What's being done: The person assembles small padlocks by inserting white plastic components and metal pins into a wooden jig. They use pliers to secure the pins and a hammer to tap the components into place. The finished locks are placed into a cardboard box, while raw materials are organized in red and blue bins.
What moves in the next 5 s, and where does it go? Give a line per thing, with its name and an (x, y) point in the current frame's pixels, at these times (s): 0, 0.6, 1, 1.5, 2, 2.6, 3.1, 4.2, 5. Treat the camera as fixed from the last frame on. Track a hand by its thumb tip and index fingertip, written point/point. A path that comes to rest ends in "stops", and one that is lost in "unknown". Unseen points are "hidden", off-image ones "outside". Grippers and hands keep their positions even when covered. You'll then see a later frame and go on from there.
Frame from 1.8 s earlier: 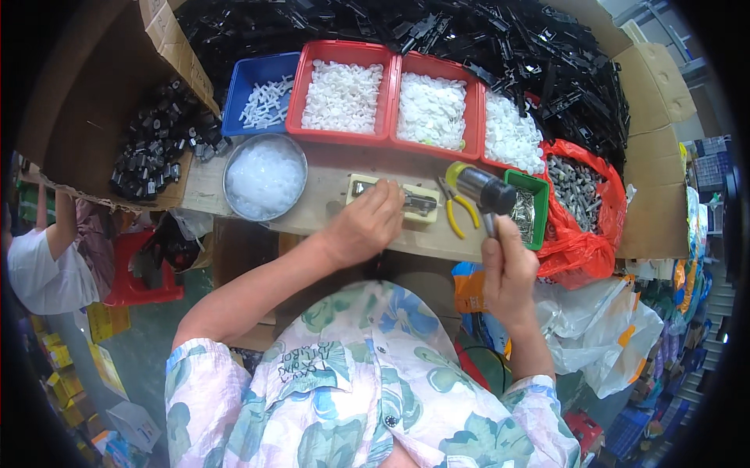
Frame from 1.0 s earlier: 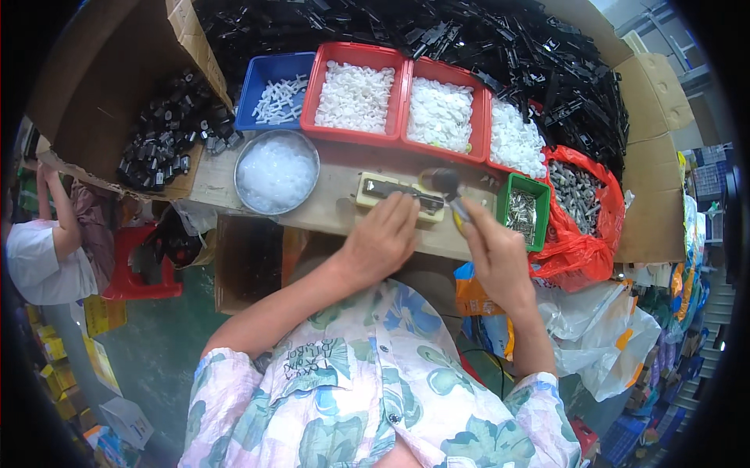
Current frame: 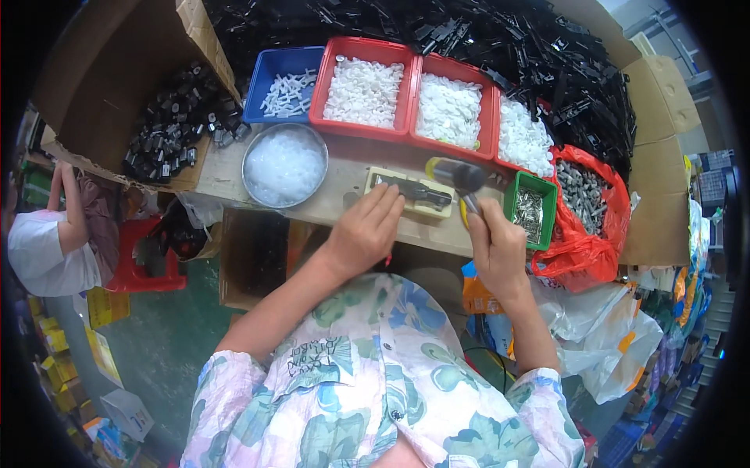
mallet with black handle: (472, 206) (513, 201) (552, 171) (557, 176) stops
yellow-handled pliers: (463, 208) (463, 208) (463, 208) (469, 203) (462, 215) (451, 234) (455, 242) (467, 199) (467, 199)
black plastic assembly: (412, 191) (421, 193) (435, 183) (404, 189) (415, 203) (407, 219) (400, 251) hidden hidden
small silver motor: hidden hidden hidden hidden hidden hidden hidden (216, 141) (213, 177)
left hand: (391, 217)/(399, 198) (410, 210)/(418, 190) (412, 194)/(429, 163) (412, 202)/(409, 177) (420, 211)/(420, 195) (421, 225)/(418, 227) (417, 230)/(425, 257) (222, 149)/(216, 141) (219, 180)/(214, 174)
right hand: (456, 217)/(466, 214) (509, 207)/(516, 208) (541, 162)/(550, 156) (472, 223)/(476, 214) (470, 237)/(459, 219) (458, 251)/(457, 243) (459, 263)/(458, 250) (482, 146)/(485, 127) (423, 66)/(433, 60)

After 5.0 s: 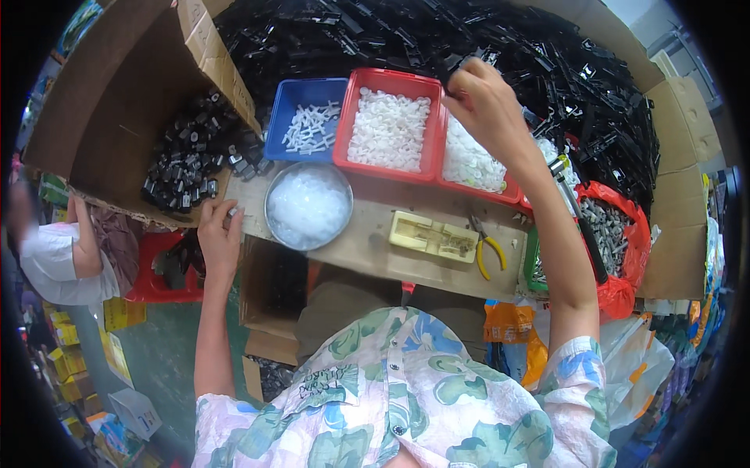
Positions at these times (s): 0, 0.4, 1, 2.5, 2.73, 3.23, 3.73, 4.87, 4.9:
long black plastic housing: (452, 94) (443, 148) (425, 230) hidden (438, 237) stops
small silver motor: (233, 212) (229, 221) (248, 242) (409, 220) (411, 228) stops
small white plastic gear: hidden hidden hidden hidden hidden hidden (388, 142) (463, 250) (464, 250)
left hand: (239, 212)/(235, 205) (240, 212)/(233, 209) (253, 237)/(251, 222) (403, 221)/(400, 216) (401, 222)/(397, 216) (384, 153)/(385, 146) (387, 144)/(386, 140) (461, 246)/(459, 242) (461, 246)/(459, 242)
right hand: (449, 103)/(460, 96) (442, 254)/(455, 255) (431, 241)/(429, 234) (415, 235)/(415, 220) (472, 239)/(477, 222) (543, 257)/(547, 255) (541, 249)/(545, 248) (474, 264)/(484, 270) (473, 263)/(482, 269)

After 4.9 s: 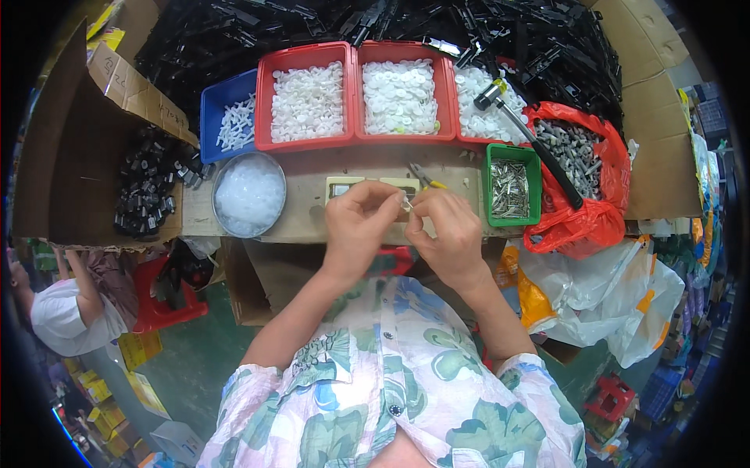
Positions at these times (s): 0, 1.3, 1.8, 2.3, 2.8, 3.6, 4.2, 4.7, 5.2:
small white plastic gear: (404, 200) (365, 195) (354, 190) (356, 192) hidden hidden hidden hidden hidden
thin metal pin: (410, 206) (368, 197) hidden hidden hidden hidden hidden hidden hidden
round white plastic gear: hidden hidden hidden hidden hidden (434, 126) (438, 171) (439, 186) (438, 186)
thin metal pin: hidden hidden hidden hidden hidden hidden (504, 184) (447, 190) (442, 190)
left hand: (400, 197)/(399, 193) (358, 223)/(356, 199) (357, 222)/(357, 198) (358, 216)/(357, 196) (413, 132)/(417, 122) (431, 123)/(430, 115) (434, 176)/(432, 168) (436, 194)/(437, 182) (432, 195)/(434, 182)
right hand: (416, 211)/(424, 215) (378, 195)/(379, 188) (371, 193)/(373, 186) (414, 185)/(415, 177) (508, 194)/(511, 190) (499, 189)/(503, 187) (511, 189)/(511, 183) (451, 199)/(457, 195) (445, 195)/(448, 187)

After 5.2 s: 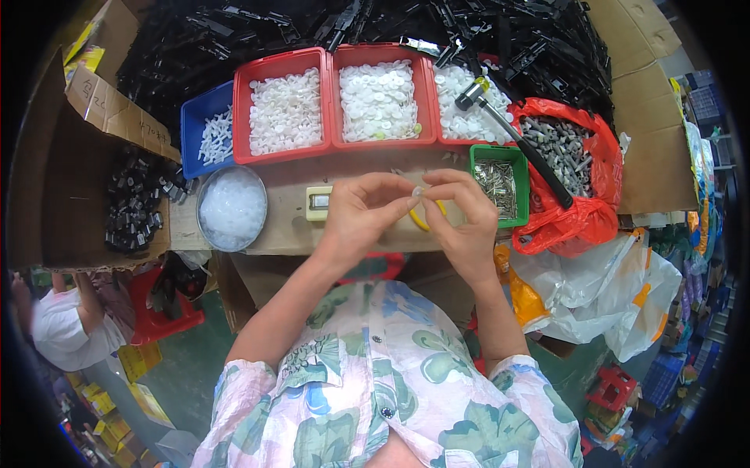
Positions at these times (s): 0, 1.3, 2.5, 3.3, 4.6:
round white plastic gear: (417, 192) (357, 209) (343, 203) hidden hidden
thin metal pin: (422, 197) (361, 211) hidden hidden hidden
left hand: (412, 201)/(414, 188) (359, 225)/(354, 199) (340, 226)/(349, 211) (414, 172)/(421, 161) (458, 159)/(456, 154)
right hand: (425, 201)/(428, 193) (370, 212)/(370, 207) (360, 212)/(354, 198) (492, 193)/(494, 188) (473, 177)/(480, 175)

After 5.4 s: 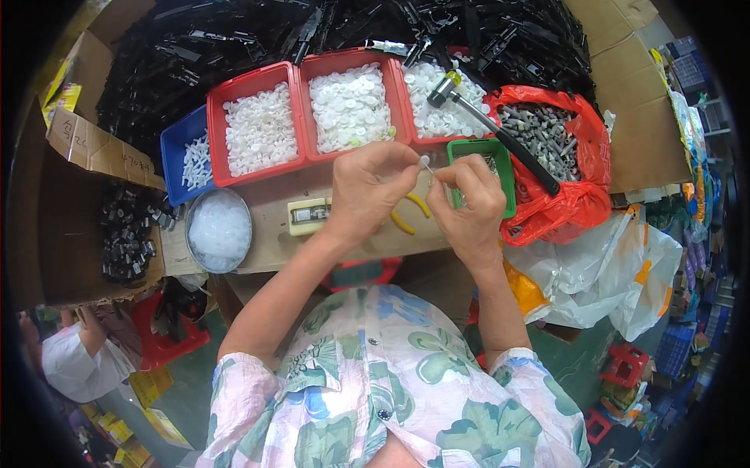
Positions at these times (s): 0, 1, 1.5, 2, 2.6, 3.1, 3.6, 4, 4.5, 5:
white plastic disc gear: (424, 160) (413, 168) (412, 174) (385, 188) (362, 197) (336, 212) (336, 212) hidden hidden hidden
thin metal pin: (430, 170) (421, 175) (416, 174) (390, 189) (366, 199) hidden hidden hidden hidden hidden
left hand: (414, 168)/(414, 158) (407, 177)/(401, 161) (397, 183)/(401, 172) (390, 203)/(382, 175) (366, 216)/(357, 188) (333, 239)/(330, 222) (335, 237)/(337, 218) (335, 236)/(337, 219) (291, 240)/(288, 224) (166, 213)/(161, 205)
right hand: (434, 184)/(442, 181) (424, 188)/(432, 184) (421, 181)/(422, 172) (395, 192)/(395, 186) (376, 203)/(373, 196) (354, 210)/(351, 206) (356, 213)/(351, 205) (523, 145)/(524, 139) (548, 128)/(562, 118) (573, 147)/(575, 137)

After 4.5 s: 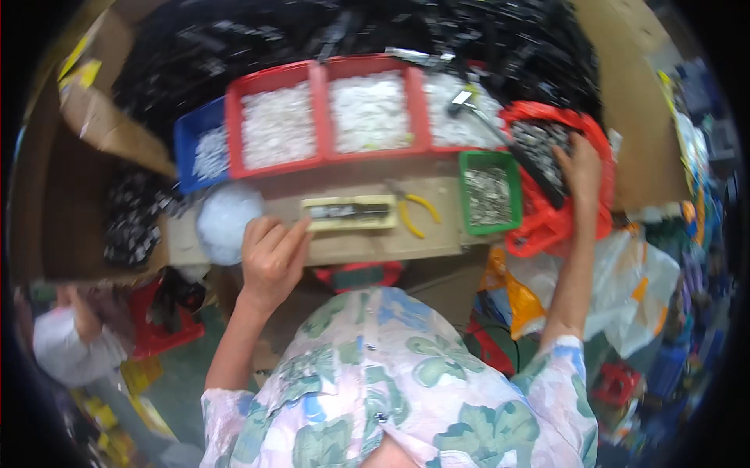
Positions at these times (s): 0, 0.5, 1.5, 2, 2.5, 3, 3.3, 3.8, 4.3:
white plastic rod: hidden hidden (226, 138) (221, 187) (221, 199) (294, 198) (339, 198) (337, 210) (341, 211)
grey plastic sleeve: hidden hidden (572, 161) (553, 155) (521, 160) (381, 193) (378, 195) (359, 208) (373, 208)
left hand: (305, 235)/(306, 219) (178, 197)/(173, 188) (225, 147)/(225, 135) (216, 187)/(215, 179) (215, 199)/(215, 191) (276, 203)/(272, 192) (320, 203)/(314, 192) (328, 213)/(320, 200) (351, 222)/(345, 195)
right hand: (559, 149)/(573, 139) (581, 168)/(584, 159) (572, 163)/(575, 158) (555, 161)/(553, 150) (522, 169)/(523, 145) (387, 198)/(391, 180) (382, 202)/(388, 187) (372, 211)/(374, 197) (391, 200)/(389, 198)

